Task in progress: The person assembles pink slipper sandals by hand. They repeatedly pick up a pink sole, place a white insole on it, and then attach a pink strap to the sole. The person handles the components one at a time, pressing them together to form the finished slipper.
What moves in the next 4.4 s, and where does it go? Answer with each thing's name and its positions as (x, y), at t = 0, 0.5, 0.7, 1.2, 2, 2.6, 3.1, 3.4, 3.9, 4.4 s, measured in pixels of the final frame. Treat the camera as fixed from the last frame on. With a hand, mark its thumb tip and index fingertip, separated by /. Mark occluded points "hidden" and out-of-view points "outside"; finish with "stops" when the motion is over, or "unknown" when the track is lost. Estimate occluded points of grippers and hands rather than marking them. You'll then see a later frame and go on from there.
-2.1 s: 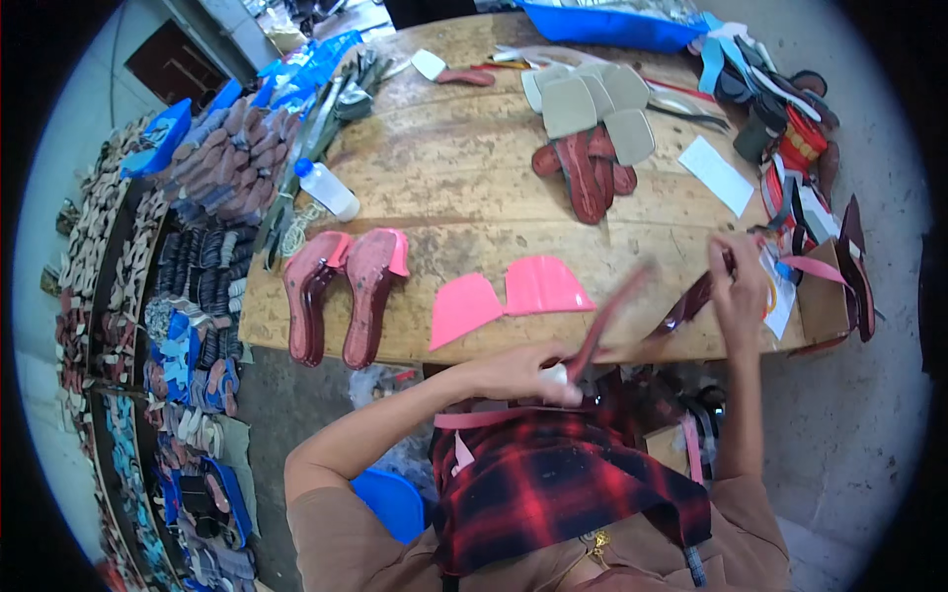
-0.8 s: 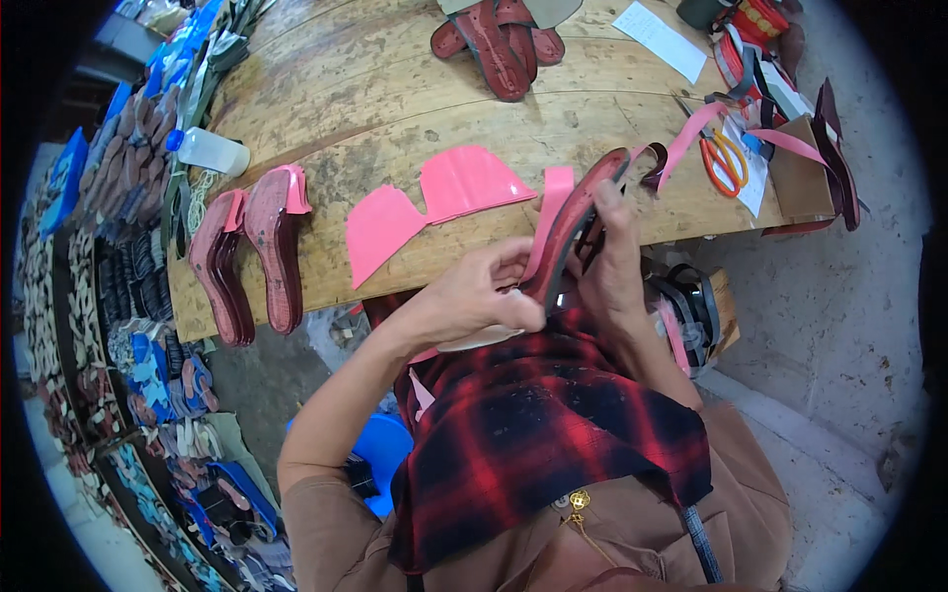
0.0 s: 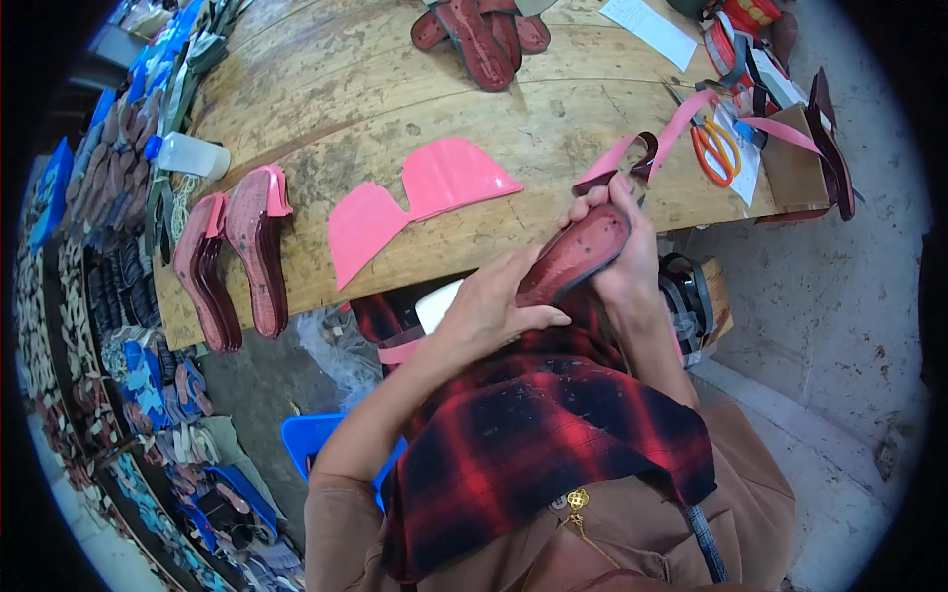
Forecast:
maroon sole with white toe pad: (541, 278) (548, 305) (542, 308) (526, 291) (497, 160) (502, 234) (569, 170) (564, 217) (574, 260) (534, 247)
long pink and maroon strip: (644, 148) (633, 154) (613, 158) (652, 154) (669, 165) (642, 138) (693, 115) (681, 118) (663, 132) (649, 134)
small black thread snips: (621, 211) (650, 201) (660, 197) (607, 143) (602, 142) hidden hidden hidden (654, 175) (598, 254)
left hand: (563, 317)/(542, 246) (513, 317)/(501, 315) (502, 334)/(504, 314) (569, 358)/(562, 231) (561, 129)/(489, 63) (479, 118)/(470, 98) (479, 140)/(482, 135) (556, 277)/(530, 187) (558, 323)/(556, 250) (529, 305)/(526, 211)
right hand: (619, 182)/(593, 194) (627, 174)/(603, 208) (635, 182)/(588, 219) (569, 134)/(544, 143) (565, 98)/(545, 82) (546, 214)/(533, 191) (559, 246)/(641, 124) (608, 198)/(566, 155) (608, 166)/(618, 186) (583, 209)/(560, 239)

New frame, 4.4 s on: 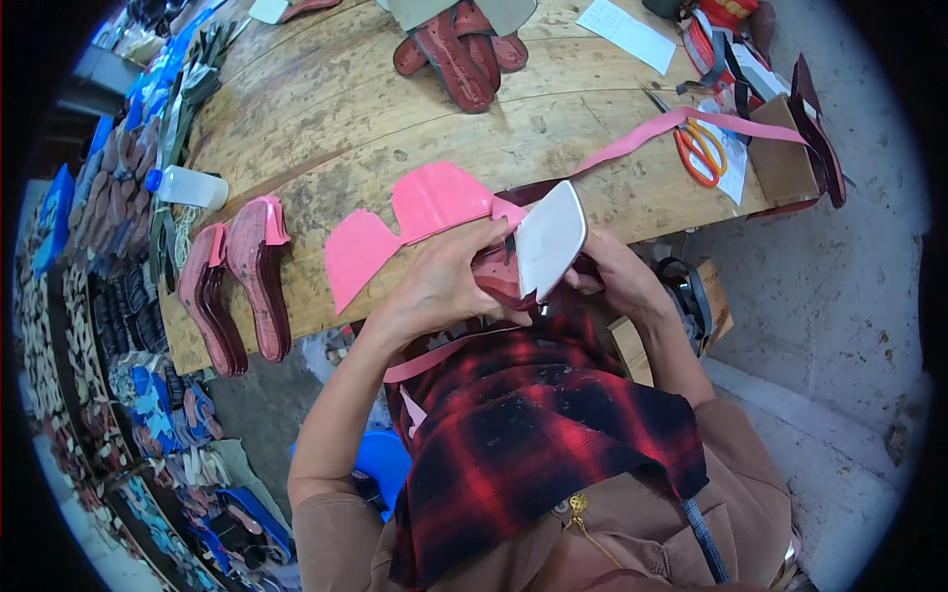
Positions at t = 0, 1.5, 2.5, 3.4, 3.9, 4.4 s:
maroon sole with white toe pad: (521, 263) (527, 286) (358, 176) (399, 209) (343, 249) (356, 300)
small black thread snips: (585, 266) hidden hidden (478, 275) (482, 258) (486, 245)
left hand: (518, 321)/(512, 229) (499, 289)/(498, 267) (306, 154)/(340, 157) (361, 184)/(425, 175) (295, 245)/(328, 206) (357, 325)/(367, 292)
right hand: (567, 223)/(548, 254) (567, 225)/(545, 211) (427, 254)/(433, 249) (445, 276)/(434, 287) (416, 337)/(425, 343) (492, 250)/(481, 220)

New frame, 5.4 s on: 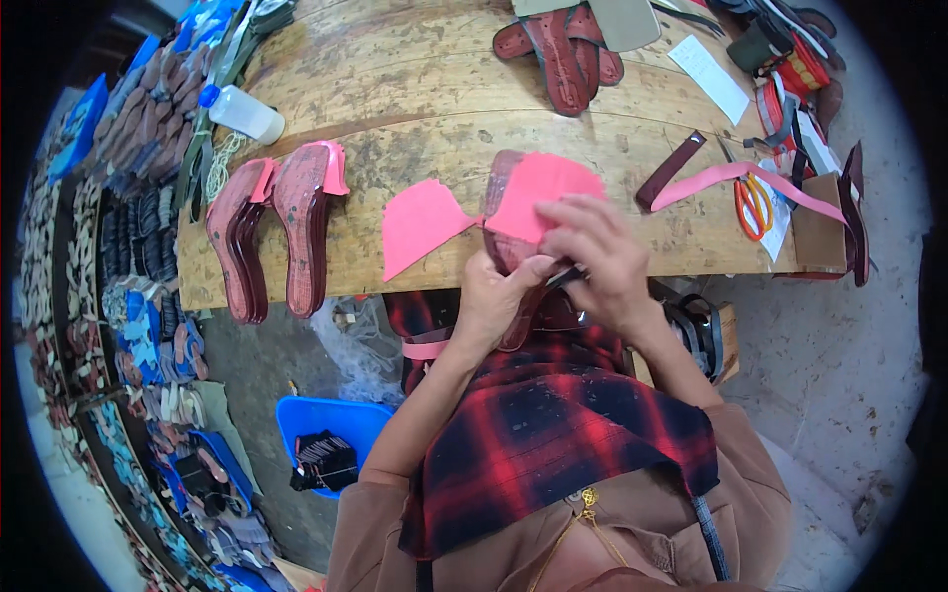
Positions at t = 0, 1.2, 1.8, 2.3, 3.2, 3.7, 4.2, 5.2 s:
maroon sole with white toe pad: (511, 252) (507, 284) (484, 220) (488, 272) (462, 292) (523, 244) (470, 259) (521, 277)
small black thread snips: (566, 275) (599, 229) hidden hidden (547, 249) (577, 239) (613, 228) (589, 241)
pink and maroon toe cover piece: (545, 195) (553, 238) (503, 254) (577, 231) (629, 123) stops
pink and maroon toe cover piece: hidden (557, 193) (557, 193) (557, 193) (523, 202) (574, 153) (550, 209) (548, 215)
left hand: (543, 253)/(542, 245) (492, 298)/(500, 273) (467, 266)/(478, 245) (478, 259)/(482, 239) (458, 312)/(464, 290) (521, 245)/(525, 231) (455, 257)/(452, 235) (517, 294)/(521, 277)
right hand: (562, 246)/(557, 239) (574, 209)/(564, 233) (535, 308)/(517, 290) (607, 197)/(597, 197) (549, 245)/(543, 224) (599, 190)/(600, 187) (591, 205)/(579, 219) (566, 225)/(548, 234)

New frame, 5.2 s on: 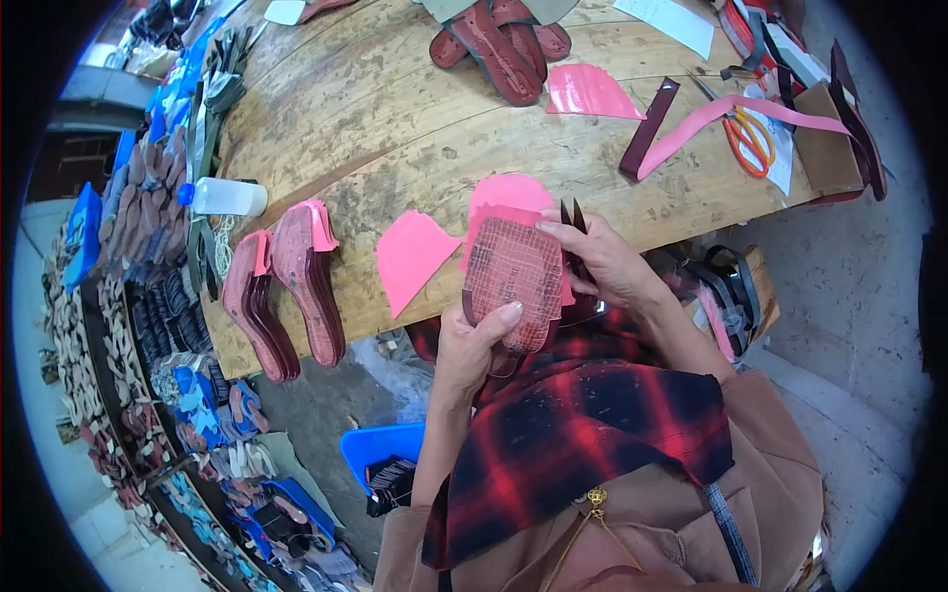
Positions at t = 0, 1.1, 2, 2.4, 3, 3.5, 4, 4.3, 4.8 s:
maroon sole with white toe pad: (512, 289) (518, 292) (515, 289) (508, 277) (469, 268) (491, 294) (486, 305) stops
small black thread snips: (573, 234) (583, 243) (581, 241) (578, 227) (600, 173) (557, 207) (540, 229) (535, 253) (542, 236)
pink and maroon toe cover piece: (515, 225) (514, 241) (518, 243) (524, 226) (462, 180) (482, 215) (474, 221) (469, 233) (475, 235)
left hand: (512, 307)/(515, 287) (515, 310)/(518, 286) (517, 301)/(519, 284) (513, 283)/(504, 257) (455, 293)/(493, 248) (372, 297)/(462, 252) (464, 243)/(458, 226) (455, 246)/(451, 235) (462, 252)/(455, 238)
right hand: (544, 225)/(530, 238) (559, 230)/(544, 247) (554, 228)/(539, 249) (546, 224)/(534, 236) (577, 143)/(554, 140) (520, 217)/(520, 223) (515, 237)/(528, 236) (503, 257)/(529, 263) (518, 242)/(536, 244)

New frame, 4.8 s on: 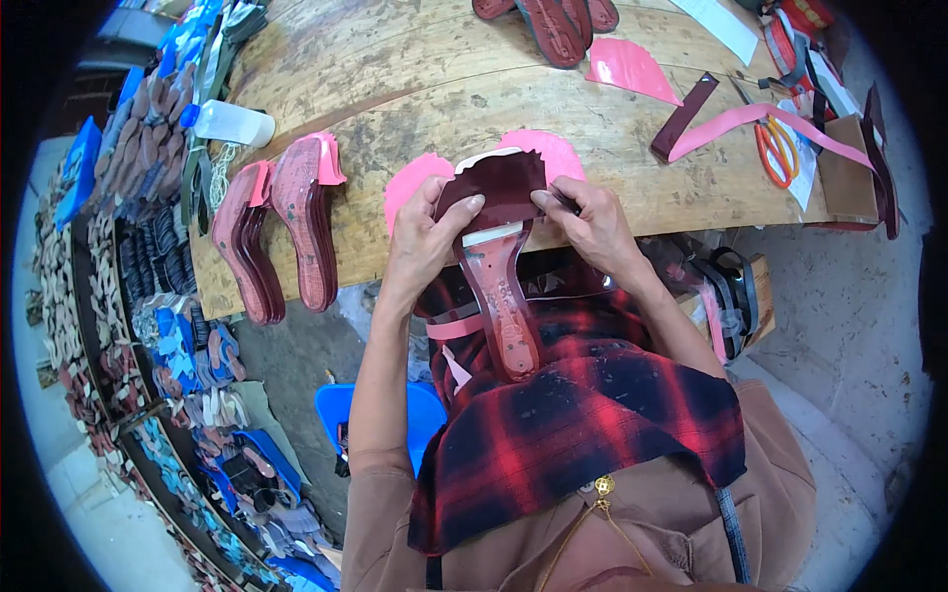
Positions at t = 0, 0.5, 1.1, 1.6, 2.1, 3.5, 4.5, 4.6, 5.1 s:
maroon sole with white toe pad: (496, 266) (501, 271) (498, 269) (500, 268) (524, 252) (568, 238) (272, 191) (280, 194) (299, 189)
small black thread snips: (564, 200) (559, 185) (553, 167) (564, 157) (575, 148) (665, 157) (650, 155) (644, 157) (662, 60)
pink and maroon toe cover piece: (495, 186) (504, 187) (500, 196) (493, 191) (521, 160) (584, 145) (294, 142) (303, 154) (323, 158)
left hand: (480, 201)/(475, 186) (502, 222)/(493, 191) (498, 166)/(472, 170) (476, 149)/(481, 174) (526, 172)/(497, 136) (550, 228)/(596, 239) (321, 229)/(285, 228) (319, 228)/(276, 221) (325, 218)/(272, 214)
right hand: (539, 201)/(556, 207) (515, 196)/(529, 170) (520, 155)/(520, 179) (501, 202)/(513, 177) (548, 151)/(538, 154) (637, 143)/(624, 151) (631, 144)/(611, 145) (625, 142)/(607, 144) (637, 68)/(665, 68)

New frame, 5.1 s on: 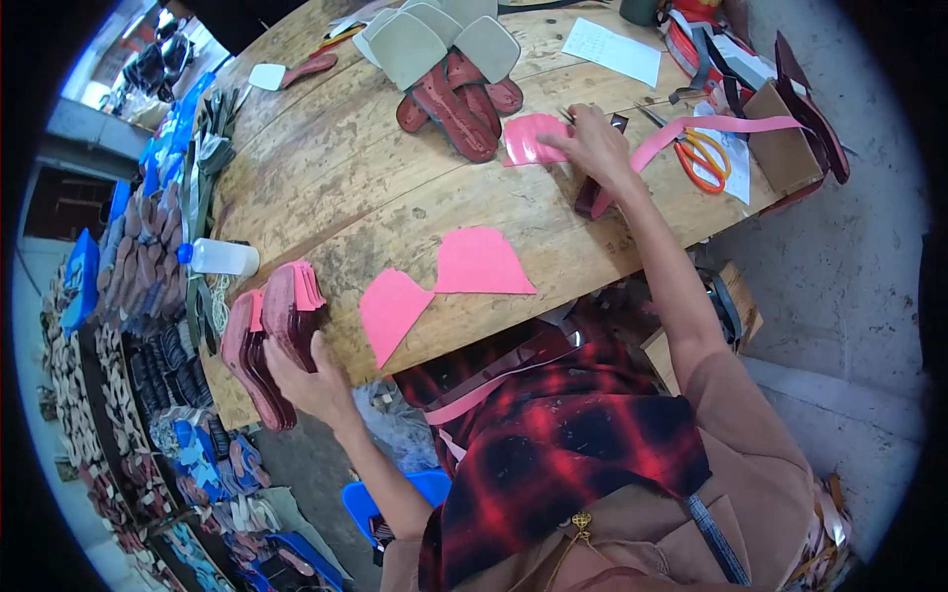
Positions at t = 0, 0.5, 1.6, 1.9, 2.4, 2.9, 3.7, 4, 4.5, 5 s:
maroon sole with white toe pad: (289, 314) (292, 333) stops
long pink and maroon strip: (655, 144) (655, 144) (655, 144) (655, 144) (655, 144) (655, 144) (630, 173) (651, 141) (678, 139) (658, 136)
small black thread snips: (570, 118) (562, 218) (542, 341) (553, 342) (577, 343) (602, 344) (634, 119) (686, 149) hidden hidden
pink and maroon toe cover piece: (535, 139) (504, 221) (491, 312) (499, 398) (553, 369) (538, 349) (523, 196) stops
left hand: (315, 336)/(271, 337) (444, 253)/(467, 228) (455, 264)/(464, 270) (456, 433)/(453, 405) (499, 405)/(516, 402) (486, 373)/(494, 363) (450, 231)/(444, 219) (416, 56)/(383, 56) (405, 62)/(398, 62) (384, 73)/(388, 74)
right hand: (549, 136)/(576, 124) (517, 230)/(522, 214) (507, 346)/(514, 356) (527, 347)/(513, 332) (597, 315)/(569, 305) (580, 323)/(551, 304) (623, 120)/(637, 119) (683, 121)/(686, 120) (567, 121)/(563, 116) (478, 107)/(476, 94)

